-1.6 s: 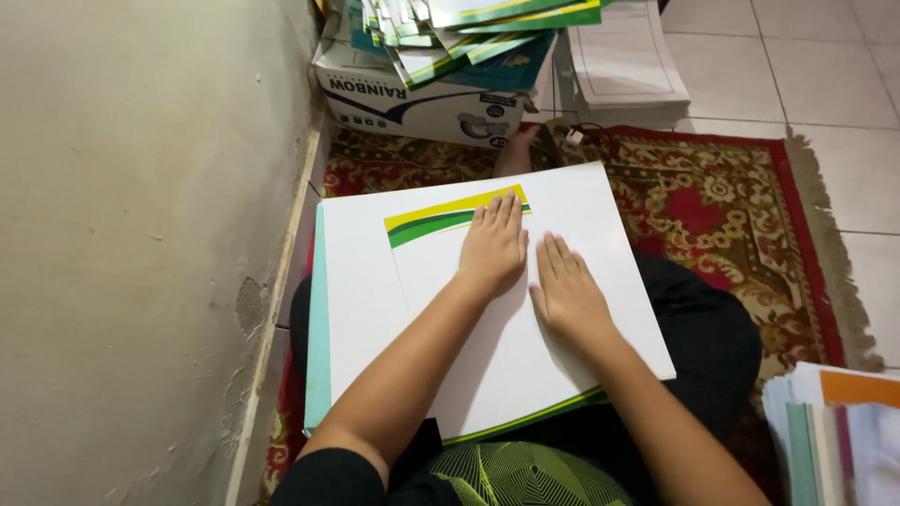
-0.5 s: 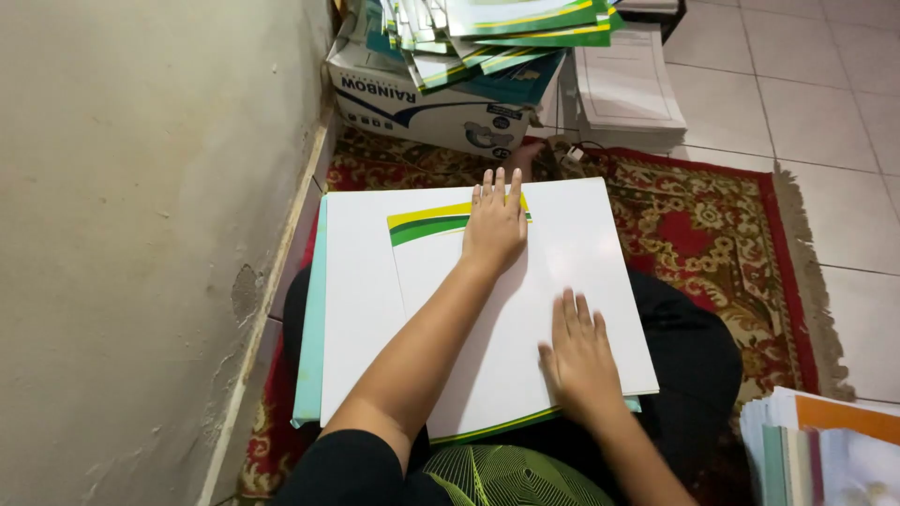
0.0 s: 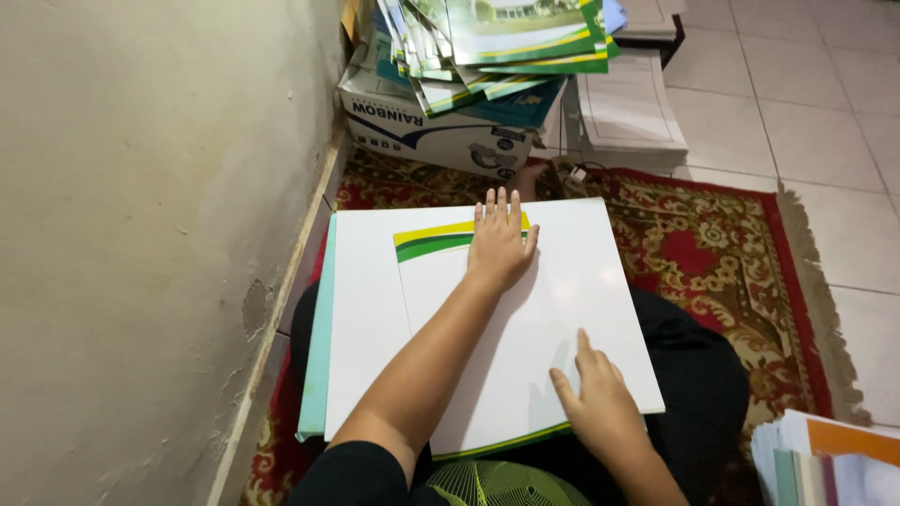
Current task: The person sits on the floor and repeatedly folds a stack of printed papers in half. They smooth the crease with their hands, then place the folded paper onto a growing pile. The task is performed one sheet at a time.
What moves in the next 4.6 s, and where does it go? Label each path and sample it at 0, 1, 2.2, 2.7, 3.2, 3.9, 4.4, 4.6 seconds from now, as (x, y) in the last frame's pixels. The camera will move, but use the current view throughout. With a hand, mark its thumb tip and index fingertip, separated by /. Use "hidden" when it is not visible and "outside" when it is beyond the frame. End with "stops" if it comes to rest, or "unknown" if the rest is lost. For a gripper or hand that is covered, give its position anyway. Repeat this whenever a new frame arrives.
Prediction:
printed sheet with green and yellow borders: (481, 329) (517, 276) (514, 40) stops
printed sheet with green and yellow borders: (579, 281) (579, 281) (579, 281) (477, 314) (465, 314) (455, 311) (465, 310) (498, 302)
left hand: (536, 226)/(518, 192) (505, 302)/(507, 300) (514, 253)/(502, 276) (509, 257)/(508, 269) (525, 270)/(522, 278) (561, 278)/(563, 299) (547, 277)/(548, 289) (497, 267)/(493, 278)
right hand: (557, 371)/(582, 331) (630, 362)/(640, 334) (580, 101)/(588, 108) (623, 322)/(635, 303) (566, 353)/(588, 298) (544, 364)/(568, 303) (578, 349)/(609, 297) (654, 325)/(663, 298)

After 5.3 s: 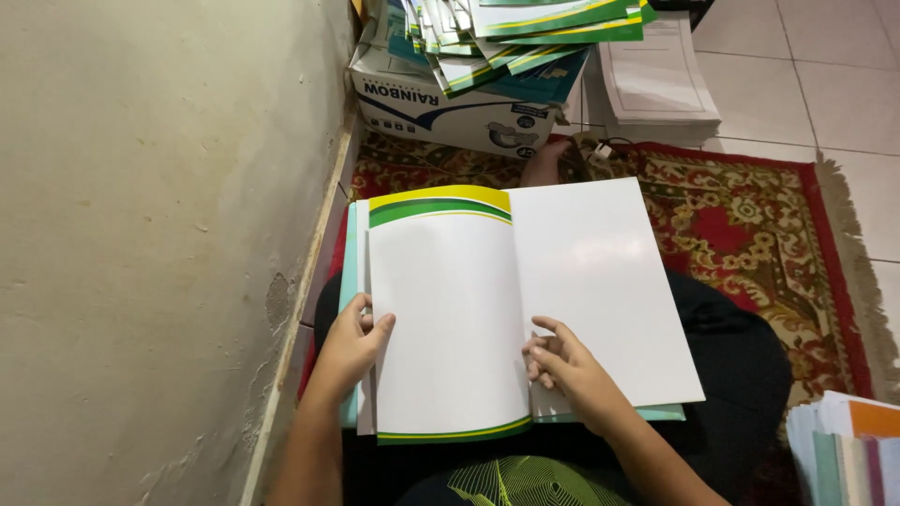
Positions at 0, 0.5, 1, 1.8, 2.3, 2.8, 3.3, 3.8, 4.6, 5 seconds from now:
printed sheet with green and yellow borders: (447, 316) (465, 280) (474, 319) (483, 317) (480, 309) (482, 316) (487, 321) (482, 309) (483, 308) (479, 318)
left hand: (391, 316)/(381, 321) (394, 303)/(390, 298) (512, 255)/(510, 226) (495, 228)/(501, 197) (490, 222)/(497, 192) (504, 212)/(500, 193) (514, 225)/(512, 204) (509, 232)/(509, 195) (537, 255)/(524, 218) (533, 202)/(516, 174)
right hand: (533, 351)/(530, 324) (550, 337)/(534, 344) (549, 345)/(558, 302) (506, 250)/(506, 210) (517, 301)/(524, 259) (517, 308)/(525, 266) (512, 258)/(514, 214) (533, 346)/(540, 299) (550, 350)/(558, 305) (547, 350)/(558, 304)

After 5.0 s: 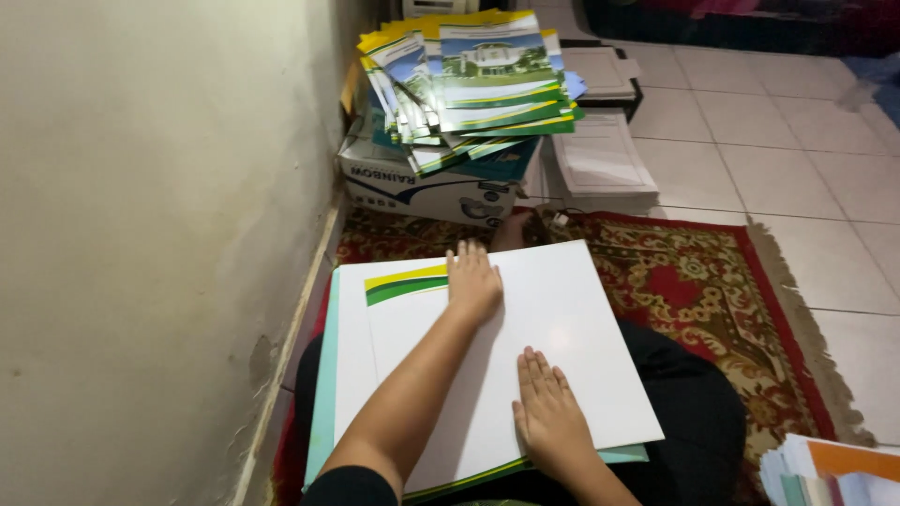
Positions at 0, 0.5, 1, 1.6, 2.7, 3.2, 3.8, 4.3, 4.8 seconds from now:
printed sheet with green and yellow borders: (450, 372) (451, 371) (443, 372) (436, 367) (428, 361) (433, 364) (448, 363) (440, 368) (450, 293)
left hand: (496, 266)/(480, 243) (481, 309)/(475, 278) (478, 303)/(472, 276) (479, 261)/(460, 237) (463, 255)/(449, 232) (485, 274)/(477, 240) (502, 257)/(480, 230) (496, 386)/(491, 344) (501, 380)/(495, 331)
right hand: (516, 402)/(521, 356) (512, 396)/(516, 352) (483, 314)/(484, 281) (500, 365)/(497, 327) (494, 347)/(490, 309) (489, 353)/(493, 315) (519, 439)/(522, 386) (520, 431)/(535, 383) (556, 370)/(555, 376)

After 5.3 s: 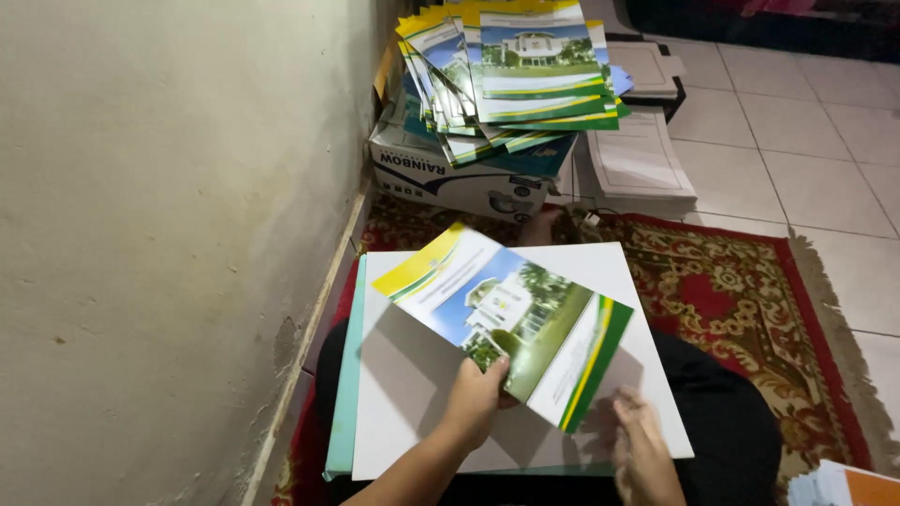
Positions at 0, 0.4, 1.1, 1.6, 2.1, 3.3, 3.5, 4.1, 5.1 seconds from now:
printed sheet with green and yellow borders: (506, 320) (570, 229) (500, 79) stops
printed sheet with green and yellow borders: (450, 365) (450, 365) (450, 365) (495, 351) (474, 345) (499, 348) (544, 357) (498, 362) (500, 369)
left hand: (505, 356)/(498, 364) (504, 298)/(522, 315) (518, 290)/(508, 301) (503, 307)/(509, 308) (572, 321)/(573, 328) (596, 333)/(589, 341) (568, 336)/(559, 345) (537, 322)/(539, 299) (520, 288)/(518, 256)
right hand: (620, 405)/(619, 385) (605, 360)/(615, 336) (510, 266)/(506, 251) (633, 365)/(650, 350) (565, 391)/(580, 338) (671, 364)/(649, 346) (641, 363)/(613, 345) (535, 391)/(541, 346) (547, 379)/(552, 338)

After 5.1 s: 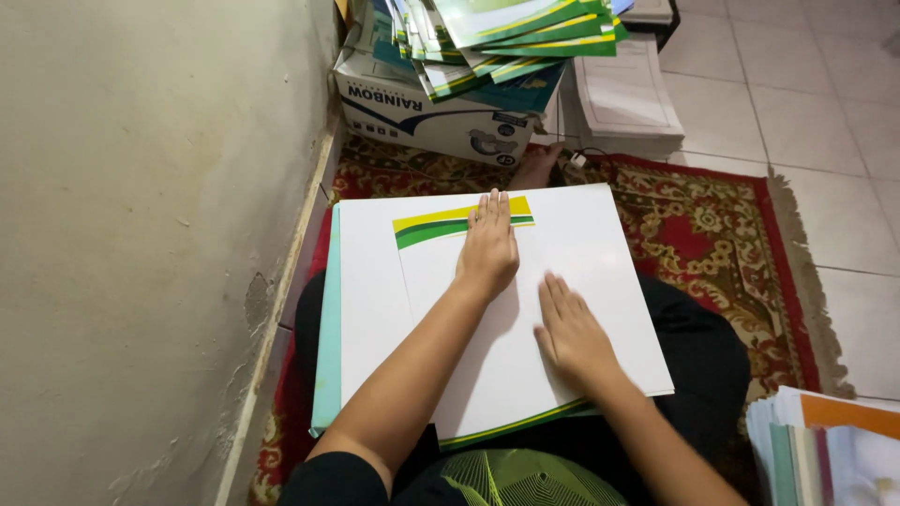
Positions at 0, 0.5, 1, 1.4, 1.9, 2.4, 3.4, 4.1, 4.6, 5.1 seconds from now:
left hand: (507, 231)/(504, 197) (518, 227)/(514, 201) (498, 213)/(494, 189) (513, 224)/(505, 200) (507, 226)/(498, 197) (554, 254)/(551, 219) (509, 222)/(493, 197) stops
right hand: (533, 322)/(539, 281) (507, 237)/(508, 202) (517, 283)/(522, 245) (531, 304)/(543, 267) (517, 254)/(526, 219) (545, 327)/(558, 285) (515, 236)/(520, 204) (513, 242)/(515, 210) (538, 338)/(545, 295) (527, 291)/(536, 252)

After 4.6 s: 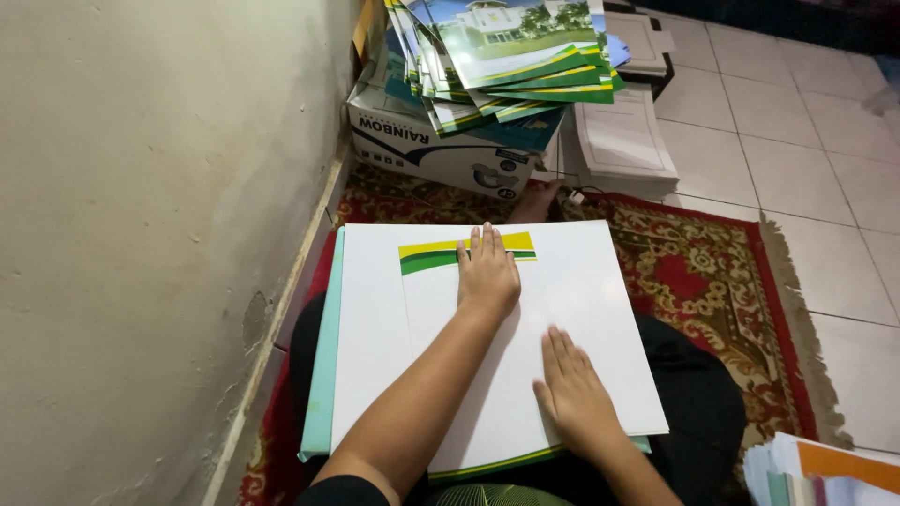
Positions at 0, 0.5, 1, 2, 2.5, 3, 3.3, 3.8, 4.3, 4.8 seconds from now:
printed sheet with green and yellow borders: (485, 349) (487, 350) (488, 352) (487, 350) (482, 353) (485, 355) (487, 352) (599, 270) (558, 315) (574, 268)
left hand: (511, 255)/(494, 228) (510, 260)/(493, 231) (510, 262)/(497, 229) (520, 264)/(519, 244) (555, 284)/(553, 253) (544, 256)/(541, 225) (539, 254)/(548, 230) (643, 351)/(606, 311) (564, 346)/(553, 374) (514, 351)/(508, 350)
right hand: (537, 378)/(545, 334) (527, 330)/(537, 291) (526, 341)/(538, 302) (520, 291)/(524, 257) (539, 377)/(549, 333) (565, 429)/(563, 387) (571, 398)/(577, 370) (628, 369)/(629, 361) (634, 397)/(616, 370) (616, 359)/(628, 339)

